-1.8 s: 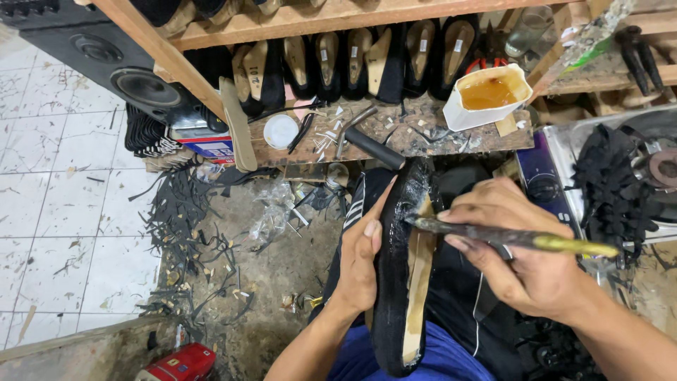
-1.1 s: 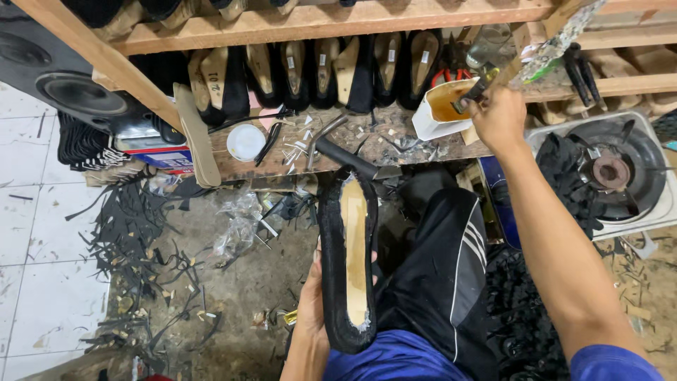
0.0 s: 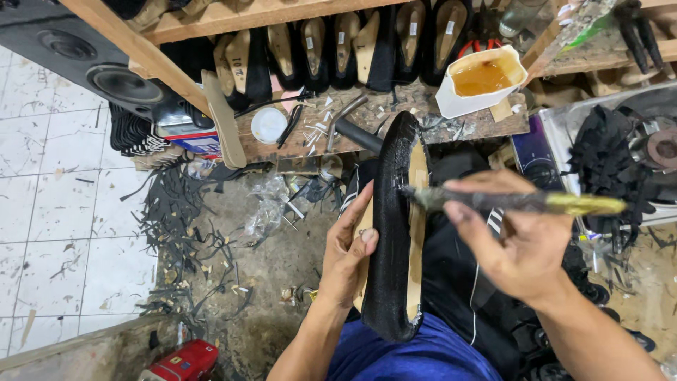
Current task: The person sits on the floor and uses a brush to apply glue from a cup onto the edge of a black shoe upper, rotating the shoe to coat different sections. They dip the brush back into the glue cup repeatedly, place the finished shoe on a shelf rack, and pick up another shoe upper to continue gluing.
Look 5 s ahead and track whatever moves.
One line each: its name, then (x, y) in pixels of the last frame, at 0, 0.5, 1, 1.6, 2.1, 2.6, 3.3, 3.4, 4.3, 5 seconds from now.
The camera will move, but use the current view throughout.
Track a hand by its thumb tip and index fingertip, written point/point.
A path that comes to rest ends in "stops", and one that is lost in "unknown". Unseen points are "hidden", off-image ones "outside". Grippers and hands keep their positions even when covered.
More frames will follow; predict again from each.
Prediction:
black shoe upper on a wooden last: (395, 230) (396, 236) (395, 236) (397, 238) (393, 233) (393, 229) (396, 230) (396, 232) (417, 182) (338, 205)
glue brush with yellow-tipped handle: (513, 201) (525, 198) (499, 258) (510, 245) (496, 275) (502, 305) (522, 205) (508, 208) (513, 154) (542, 58)
left hand: (376, 232)/(375, 186) (380, 246)/(377, 187) (373, 237)/(373, 188) (373, 238)/(376, 189) (372, 233)/(372, 186) (371, 229)/(373, 182) (372, 231)/(375, 186) (364, 233)/(377, 185) (369, 256)/(359, 169) (329, 237)/(292, 204)
right hand: (450, 205)/(451, 183) (455, 202)/(456, 182) (448, 231)/(443, 212) (444, 218)/(448, 212) (437, 246)/(441, 229) (451, 285)/(442, 249) (455, 216)/(454, 210) (456, 189)/(459, 175) (497, 175)/(479, 138) (517, 68)/(525, 62)

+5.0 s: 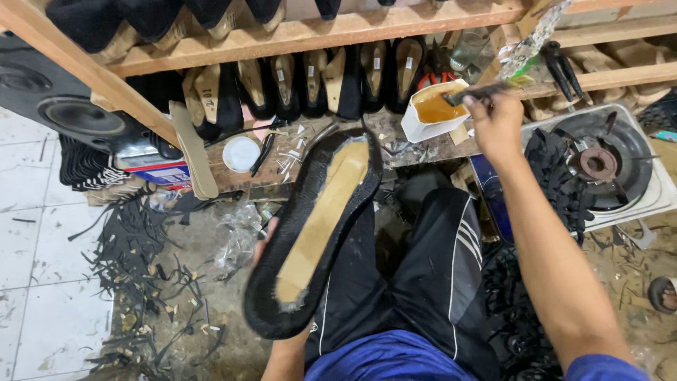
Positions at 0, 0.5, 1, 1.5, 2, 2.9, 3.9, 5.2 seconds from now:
black shoe upper on a wooden last: (315, 231) (341, 233) (375, 223) (379, 232) (375, 237) (371, 231) (363, 229) (376, 215)
glue brush with yellow-tipped handle: (484, 91) (475, 84) (506, 170) (492, 213) (489, 194) (498, 249) (496, 268) (499, 240)
left hand: (308, 263)/(269, 232) (338, 264)/(315, 240) (376, 259)/(359, 234) (378, 272)/(368, 252) (374, 278)/(368, 259) (373, 271)/(365, 248) (369, 265)/(350, 234) (378, 249)/(362, 223)
right hand: (465, 100)/(471, 95) (465, 100)/(472, 100) (455, 182)/(456, 172) (435, 213)/(435, 195) (431, 210)/(428, 195) (433, 250)/(435, 234) (452, 281)/(441, 262) (437, 230)/(440, 211)

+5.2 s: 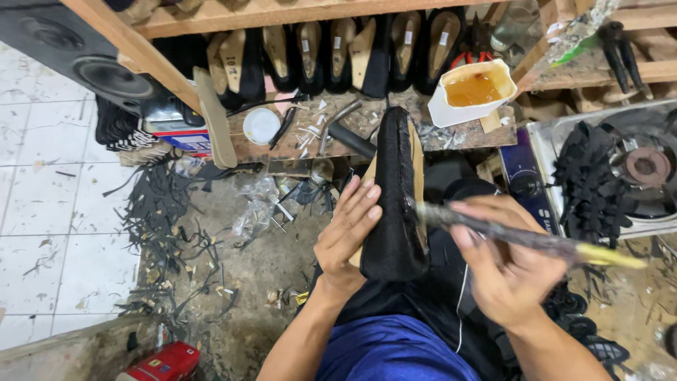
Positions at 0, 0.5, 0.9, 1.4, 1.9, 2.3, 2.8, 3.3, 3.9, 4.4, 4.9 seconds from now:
black shoe upper on a wooden last: (394, 199) (401, 214) (393, 214) (394, 215) (393, 213) (396, 218) (400, 222) (405, 230) (415, 230) (410, 236) (405, 240)
glue brush with yellow-tipped handle: (527, 238) (540, 176) (543, 220) (545, 221) (539, 253) (540, 237) (533, 265) (534, 256) (516, 315) (525, 266) (519, 313)
left hand: (392, 235)/(379, 206) (394, 249)/(388, 226) (388, 244)/(378, 223) (389, 244)/(379, 222) (391, 242)/(379, 217) (392, 242)/(379, 216) (393, 244)/(381, 213) (395, 246)/(386, 209) (396, 249)/(388, 204) (394, 255)/(391, 216) (392, 261)/(383, 223)
right hand: (457, 221)/(463, 201) (473, 200)/(470, 184) (468, 240)/(468, 221) (473, 234)/(474, 215) (470, 262)/(472, 239) (470, 242)/(473, 220) (468, 269)/(471, 243) (467, 253)/(469, 230) (452, 266)/(464, 244) (457, 244)/(461, 225) (449, 257)/(457, 248)

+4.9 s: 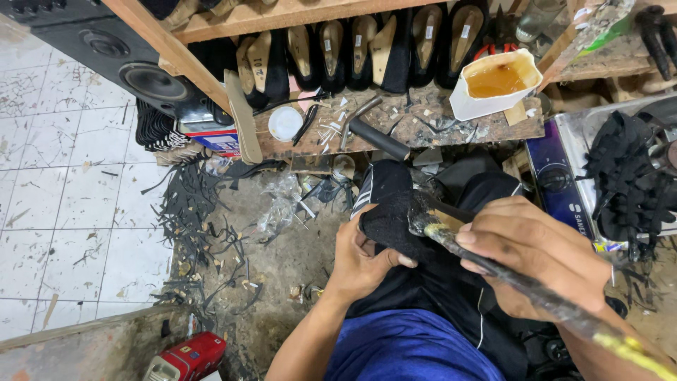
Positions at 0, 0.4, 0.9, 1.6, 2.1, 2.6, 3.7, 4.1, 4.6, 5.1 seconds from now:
black shoe upper on a wooden last: (425, 231) (430, 236) (427, 250) (405, 250) (400, 257) stops
glue brush with yellow-tipped handle: (540, 296) (549, 251) (514, 265) (525, 237) (504, 259) (484, 269) (463, 298) (465, 284) (453, 301) (506, 210)
left hand: (412, 252)/(403, 214) (408, 249)/(401, 224) (390, 233)/(394, 200) (375, 198)/(393, 181) (369, 195)/(393, 196) (366, 194)/(391, 193) (366, 191)/(393, 199) (367, 193)/(393, 198) (365, 191)/(392, 198) (372, 191)/(399, 200)
right hand: (467, 243)/(475, 233) (480, 217)/(479, 202) (459, 221)/(464, 205) (465, 199)/(469, 180) (450, 230)/(457, 197) (442, 234)/(444, 206) (429, 251)/(434, 235) (434, 250)/(432, 228) (425, 257)/(425, 244) (450, 229)/(444, 210)

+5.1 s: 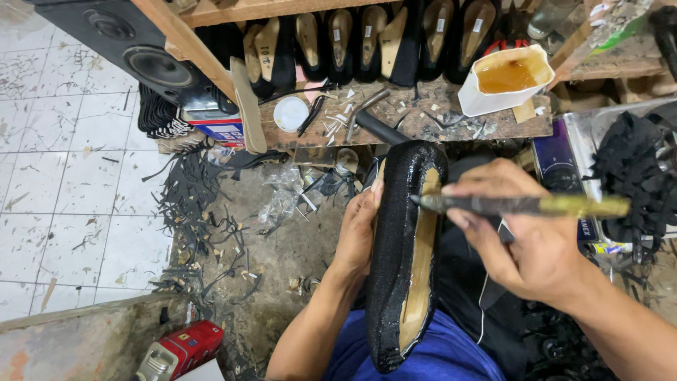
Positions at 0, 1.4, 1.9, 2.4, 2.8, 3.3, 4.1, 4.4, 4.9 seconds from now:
black shoe upper on a wooden last: (407, 252) (406, 252) (403, 254) (403, 252) (402, 247) (402, 240) (367, 238) (369, 238) (390, 231)
glue brush with yellow-tipped handle: (518, 205) (495, 153) (495, 139) (531, 119) (546, 157) (552, 227) (588, 202) (583, 211) (571, 209)
left hand: (378, 184)/(406, 194) (377, 186)/(404, 189) (378, 189)/(405, 189) (374, 189)/(402, 192) (370, 194)/(401, 180) (368, 190)/(398, 172) (373, 193)/(392, 200) (370, 187)/(391, 191) (350, 185)/(389, 166)
right hand: (460, 222)/(455, 203) (454, 202)/(451, 190) (452, 187)/(449, 174) (469, 171)/(468, 159) (476, 186)/(473, 170) (470, 201)/(478, 180) (575, 225)/(582, 209) (551, 230)/(562, 215) (557, 215)/(565, 208)

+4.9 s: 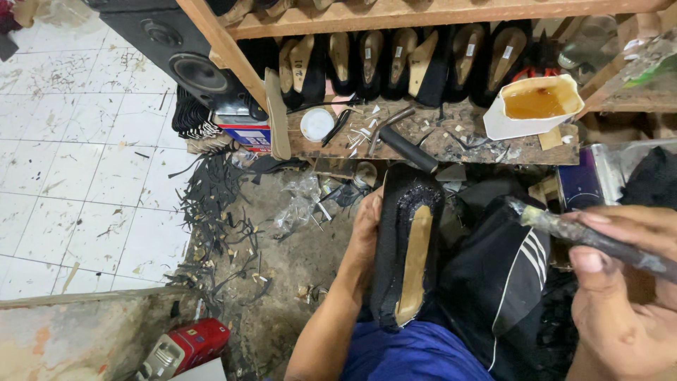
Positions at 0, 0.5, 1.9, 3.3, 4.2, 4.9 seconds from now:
black shoe upper on a wooden last: (408, 247) (413, 246) (396, 245) outside outside outside
glue brush with yellow-tipped handle: (598, 240) (529, 271) (557, 101) (526, 115) stops
left hand: (374, 198)/(411, 183) (383, 208)/(402, 187) (364, 198)/(402, 199) (467, 223)/(480, 214) (363, 222)/(356, 209) (372, 220)/(367, 207)
right hand: (582, 244)/(590, 238) (475, 229)/(485, 208) (537, 110)/(543, 95) outside outside outside

